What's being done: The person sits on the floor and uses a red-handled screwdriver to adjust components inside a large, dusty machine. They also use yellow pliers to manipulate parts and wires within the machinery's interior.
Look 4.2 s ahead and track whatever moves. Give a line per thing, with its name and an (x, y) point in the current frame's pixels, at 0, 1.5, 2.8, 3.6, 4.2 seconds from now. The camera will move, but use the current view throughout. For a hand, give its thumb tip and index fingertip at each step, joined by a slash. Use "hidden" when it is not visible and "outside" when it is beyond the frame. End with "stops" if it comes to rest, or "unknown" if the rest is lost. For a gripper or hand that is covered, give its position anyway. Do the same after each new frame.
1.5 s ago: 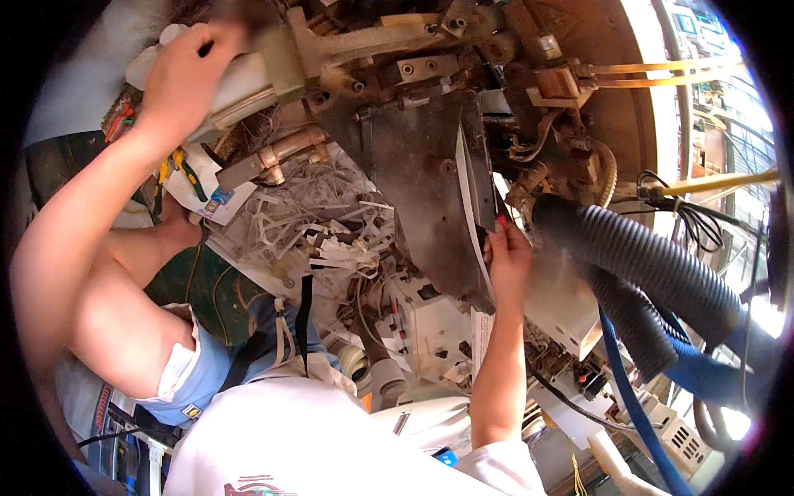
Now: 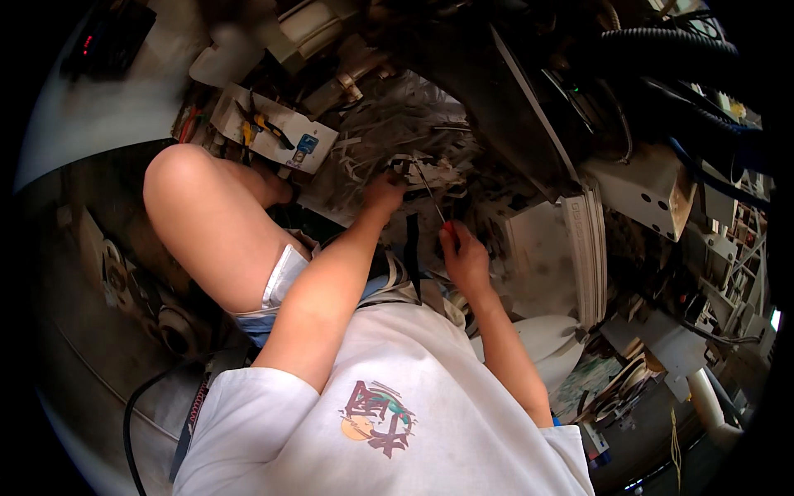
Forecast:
red-handled screwdriver: (442, 217) (470, 236) (454, 223) (461, 236) (447, 218)
left hand: (404, 184)/(396, 178) (410, 173)/(412, 180) (418, 176)/(419, 179) (417, 172)/(414, 170) (416, 173)/(407, 167)
right hand: (443, 236)/(451, 223) (472, 251)/(476, 241) (455, 237)/(461, 226) (469, 246)/(468, 240) (452, 229)/(456, 218)

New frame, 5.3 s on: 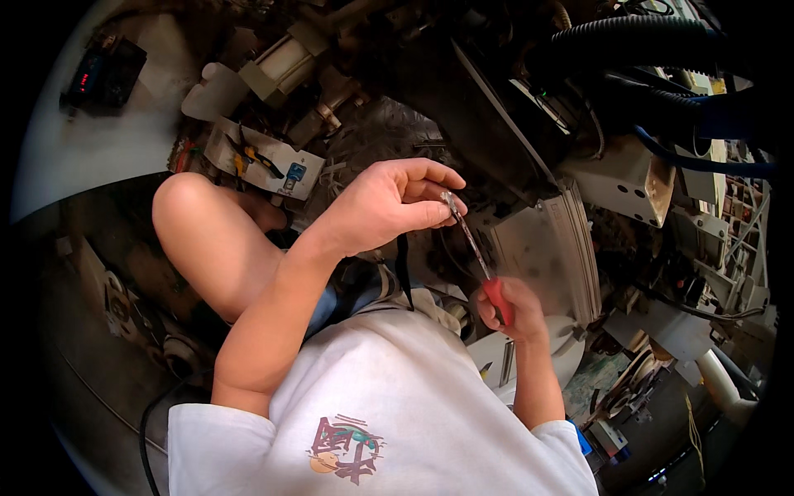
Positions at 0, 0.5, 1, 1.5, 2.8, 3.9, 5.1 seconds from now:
red-handled screwdriver: (483, 267) (464, 243) (422, 214) (432, 211) (453, 246) (478, 300) (516, 258)
left hand: (445, 208)/(459, 188) (396, 217)/(390, 213) (408, 204)/(402, 202) (400, 197)/(398, 200) (398, 201)/(397, 200) (384, 242)/(394, 230) (423, 188)/(433, 168)
right hand: (507, 284)/(481, 295) (474, 259)/(468, 258) (433, 226)/(426, 212) (443, 225)/(435, 208) (471, 249)/(459, 252) (521, 319)/(491, 312) (528, 293)/(540, 272)

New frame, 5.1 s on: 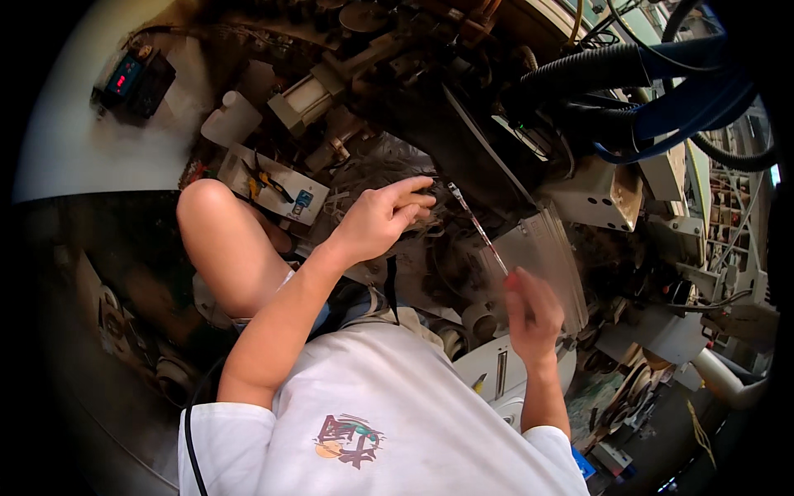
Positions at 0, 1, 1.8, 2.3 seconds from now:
red-handled screwdriver: (499, 260) (535, 167) (511, 133) (511, 132)
left hand: (420, 206)/(427, 191) (330, 53)/(332, 35) (325, 71)/(316, 58) (315, 87)/(307, 72)
right hand: (511, 290)/(520, 270) (539, 178)/(541, 189) (508, 137)/(510, 151) (509, 136)/(510, 150)

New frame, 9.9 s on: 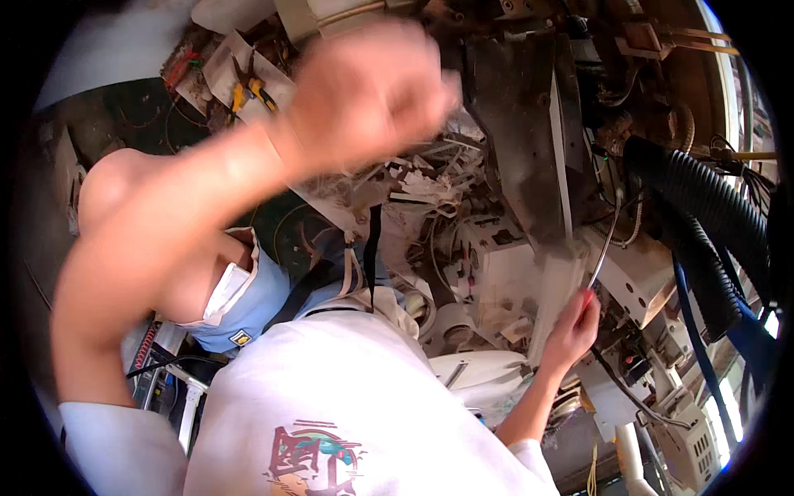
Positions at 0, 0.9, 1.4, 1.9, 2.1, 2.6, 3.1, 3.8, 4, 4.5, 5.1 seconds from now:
red-handled screwdriver: (594, 275) (442, 226) (459, 249) (491, 303) (543, 296) (579, 177) (564, 151) (558, 152) (557, 154) (564, 150) (571, 158)
left hand: (432, 104)/(414, 94) (395, 193)/(395, 193) (388, 185)/(388, 184) (395, 158)/(392, 163) (423, 135)/(408, 151) outside outside outside outside outside outside
right hand: (577, 293)/(577, 288) (451, 244)/(451, 224) (470, 266)/(469, 250) (511, 328)/(489, 319) (545, 328)/(529, 313) (580, 189)/(577, 189) (561, 166)/(563, 167) (558, 171)/(564, 160) (555, 174)/(560, 171) (562, 164)/(570, 174) (575, 160)/(566, 199)

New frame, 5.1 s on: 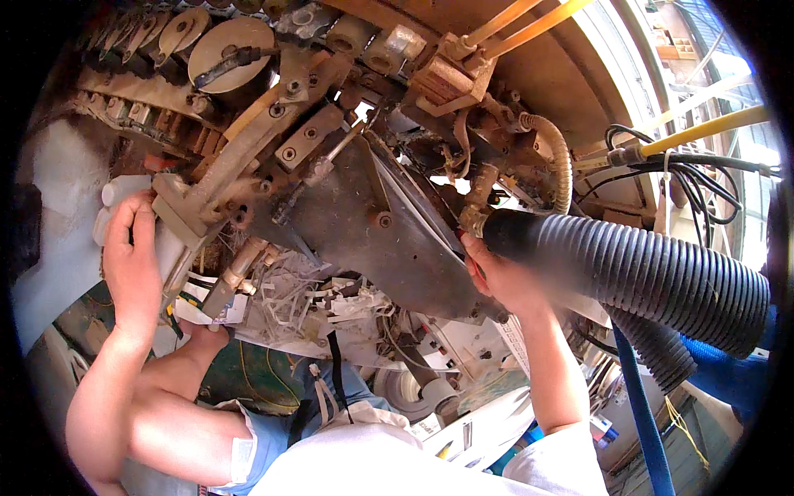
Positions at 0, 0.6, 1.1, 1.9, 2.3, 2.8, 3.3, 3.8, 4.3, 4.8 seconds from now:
red-handled screwdriver: (462, 231) (478, 256) (522, 376) (414, 205) (419, 197) (418, 204) (417, 196) stops
left hand: (139, 208)/(144, 201) (143, 209)/(150, 203) (160, 222)/(158, 202) (175, 225)/(169, 204) stops
right hand: (465, 233)/(474, 273) (495, 278)/(482, 282) (522, 414)/(520, 386) (427, 210)/(420, 220) (423, 197)/(414, 220) (433, 210)/(425, 233) (443, 209)/(425, 214) (439, 212)/(425, 209) (431, 209)/(419, 209) (420, 201)/(413, 203)

